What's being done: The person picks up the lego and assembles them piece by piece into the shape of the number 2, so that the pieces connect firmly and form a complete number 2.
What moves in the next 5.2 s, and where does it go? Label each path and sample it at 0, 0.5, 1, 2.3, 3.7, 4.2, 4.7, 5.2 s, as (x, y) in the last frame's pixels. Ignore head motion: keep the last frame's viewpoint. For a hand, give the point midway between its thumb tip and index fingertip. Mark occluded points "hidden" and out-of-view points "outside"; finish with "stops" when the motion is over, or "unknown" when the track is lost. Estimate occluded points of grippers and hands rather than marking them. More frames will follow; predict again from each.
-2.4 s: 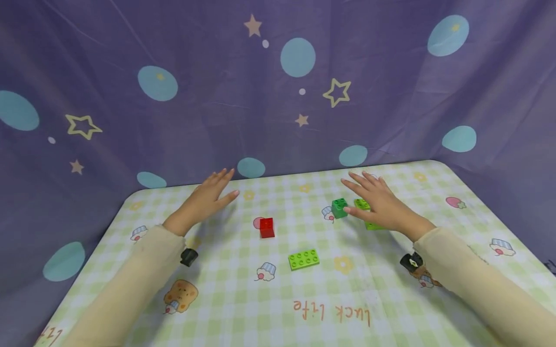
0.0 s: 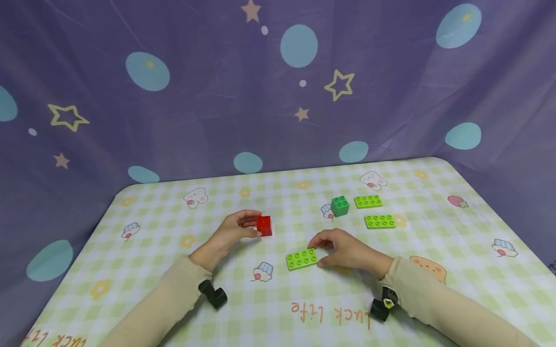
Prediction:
red square lego brick: (264, 226) (264, 225) (265, 225) (279, 236) (286, 242) stops
lime green flat lego plate: (302, 258) (298, 256) (295, 251) (296, 249) stops
left hand: (254, 224) (255, 224) (255, 224) (270, 235) (278, 243) stops

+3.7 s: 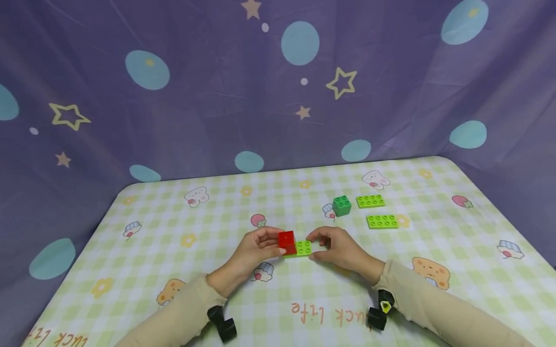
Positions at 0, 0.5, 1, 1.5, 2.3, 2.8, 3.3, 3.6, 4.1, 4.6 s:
right hand: (301, 249) (301, 249) (302, 249) (302, 248) (301, 249) (301, 249) (302, 249) (301, 248) (302, 249) (323, 240)

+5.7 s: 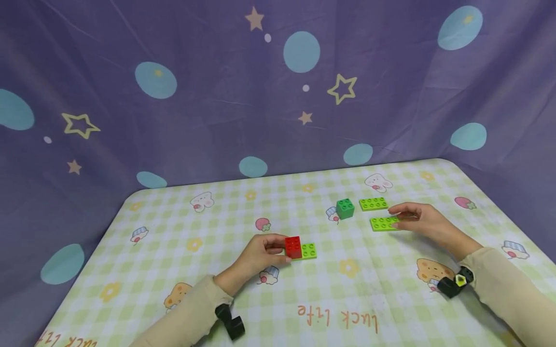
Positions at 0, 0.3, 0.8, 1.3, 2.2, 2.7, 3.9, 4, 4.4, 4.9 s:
lime green flat lego plate: (385, 224) (385, 224) (386, 224) (384, 222) (354, 227) (329, 232) (303, 238) stops
right hand: (384, 217) (386, 218) (385, 222) (382, 220) (355, 225) (331, 230) (305, 238) stops

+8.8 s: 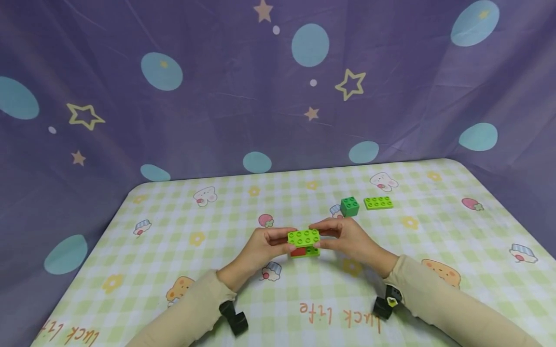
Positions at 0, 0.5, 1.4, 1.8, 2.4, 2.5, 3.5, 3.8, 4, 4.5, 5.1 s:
dark green square lego brick: (349, 206) (349, 206) (349, 206) (349, 206) (349, 206) (349, 206) (350, 206) (349, 207) (348, 206) (342, 207) (327, 212)
right hand: (305, 236) (306, 237) (305, 237) (307, 237) (333, 213) (338, 207) (342, 203) (343, 204) (342, 203) (336, 204) (322, 211)

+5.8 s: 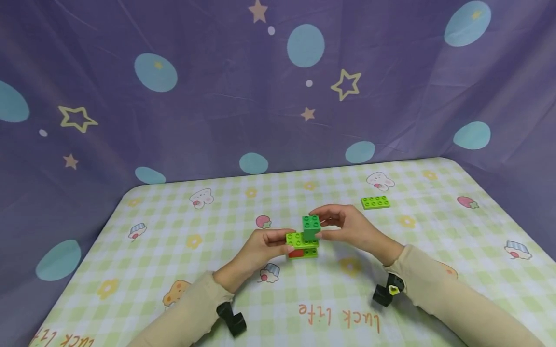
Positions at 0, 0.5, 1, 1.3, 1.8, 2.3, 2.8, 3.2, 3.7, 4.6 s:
right hand: (306, 225) (304, 228) (302, 233) (302, 234) (302, 236) (301, 236) (302, 237) (301, 236) (302, 237) (324, 226)

